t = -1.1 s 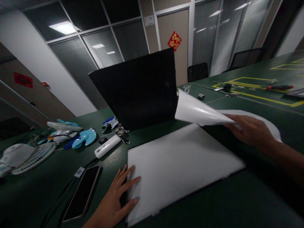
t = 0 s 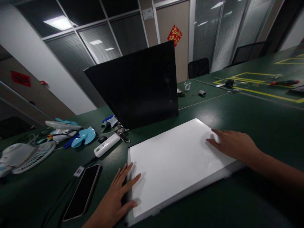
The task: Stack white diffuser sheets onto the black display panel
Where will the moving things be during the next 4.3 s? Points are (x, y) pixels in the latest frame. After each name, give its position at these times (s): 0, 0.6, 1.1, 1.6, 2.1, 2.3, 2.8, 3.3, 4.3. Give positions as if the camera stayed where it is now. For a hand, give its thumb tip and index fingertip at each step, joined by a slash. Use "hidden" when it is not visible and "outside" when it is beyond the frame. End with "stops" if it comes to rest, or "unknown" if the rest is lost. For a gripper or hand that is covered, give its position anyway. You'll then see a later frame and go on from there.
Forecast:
black display panel: hidden hidden hidden (194, 166) (265, 186) (271, 168) (277, 163) (231, 170) (180, 159)
glossy white sheet: (176, 161) (176, 162) (176, 161) (195, 164) (291, 188) (282, 161) (295, 139) (271, 116) (239, 137)
left hand: (135, 199)/(139, 176) (135, 201)/(140, 179) (133, 198)/(138, 178) (147, 219)/(167, 213) (192, 189)/(198, 185) (210, 175)/(214, 169) (226, 168)/(233, 159) (178, 200)/(194, 186) (150, 191)/(148, 166)
right hand: (207, 141)/(213, 136) (211, 135)/(212, 131) (217, 128)/(212, 121) (251, 140)/(242, 128) unknown

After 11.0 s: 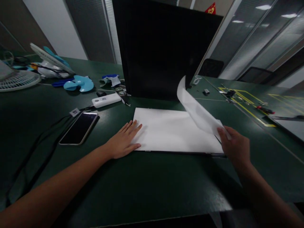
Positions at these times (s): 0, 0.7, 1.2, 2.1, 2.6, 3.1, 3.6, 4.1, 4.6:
black display panel: (175, 131) (175, 131) (175, 131) (192, 136) (229, 151) (241, 152) (230, 145) (191, 135) (172, 136)
translucent tabbed diffuser sheet: (202, 115) (173, 130) (172, 130) (195, 133) (234, 147) (250, 142) (247, 136) (251, 129) (243, 121)
left hand: (140, 145)/(141, 125) (140, 148)/(144, 129) (140, 152)/(144, 129) (138, 143)/(149, 134) (172, 135)/(176, 137) (196, 129)/(207, 128) (194, 130)/(204, 128) (146, 151)/(163, 143) (143, 162)/(151, 140)
right hand: (217, 130)/(219, 128) (213, 135)/(220, 132) (208, 134)/(213, 129) (241, 144)/(242, 133) unknown

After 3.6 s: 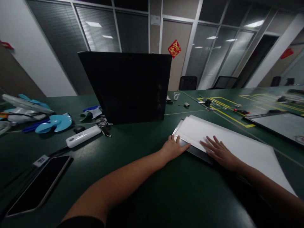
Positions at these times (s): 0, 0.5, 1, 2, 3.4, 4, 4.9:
black display panel: (219, 160) (176, 158) (155, 165) (155, 158) stops
matte white diffuser sheet: hidden hidden hidden hidden (223, 148) (231, 142) (161, 157)
translucent tabbed diffuser sheet: (242, 140) (242, 140) (242, 140) (242, 140) (158, 161) (154, 157) (154, 157)
translucent tabbed diffuser sheet: (230, 146) (233, 136) (221, 131) (155, 158) hidden hidden hidden
left hand: (180, 150)/(189, 145) (127, 195)/(147, 176) (121, 213)/(131, 178) (115, 183)/(121, 166) (117, 183)/(119, 160) (115, 179)/(120, 164) (115, 177)/(116, 159)
right hand: (207, 153)/(201, 143) (213, 138)/(212, 132) (217, 138)/(216, 135) (215, 137)/(225, 132) (168, 177)/(163, 157) (214, 138)/(224, 136) (167, 182)/(156, 176)

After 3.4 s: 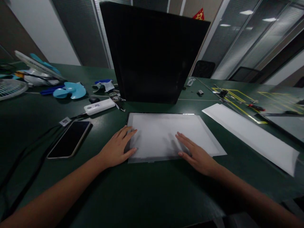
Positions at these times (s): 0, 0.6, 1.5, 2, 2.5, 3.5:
glossy white sheet: hidden hidden (244, 132) (244, 132) (244, 132) (168, 136)
matte white diffuser sheet: (247, 133) (245, 132) (180, 133) (168, 135) (168, 134) hidden
left hand: (135, 148)/(136, 131) (133, 145)/(136, 135) (134, 143)/(133, 130) (132, 144)/(135, 133) (131, 143)/(135, 133) (135, 146)/(136, 134)
right hand: (181, 151)/(177, 134) (226, 127)/(235, 127) (179, 155)/(169, 149) (201, 127)/(201, 118) (224, 125)/(232, 125) (169, 159)/(166, 138)

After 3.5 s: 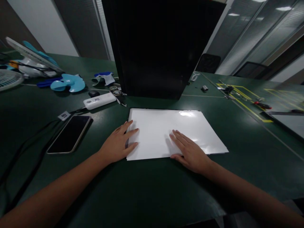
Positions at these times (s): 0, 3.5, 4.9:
black display panel: (170, 132) (236, 155) (167, 139)
glossy white sheet: (172, 134) (249, 140) (248, 122)
left hand: (137, 142)/(138, 130) (204, 136)/(210, 133) (122, 175)/(147, 159)
right hand: (172, 157)/(169, 135) (256, 161)/(249, 148) (235, 134)/(232, 131)

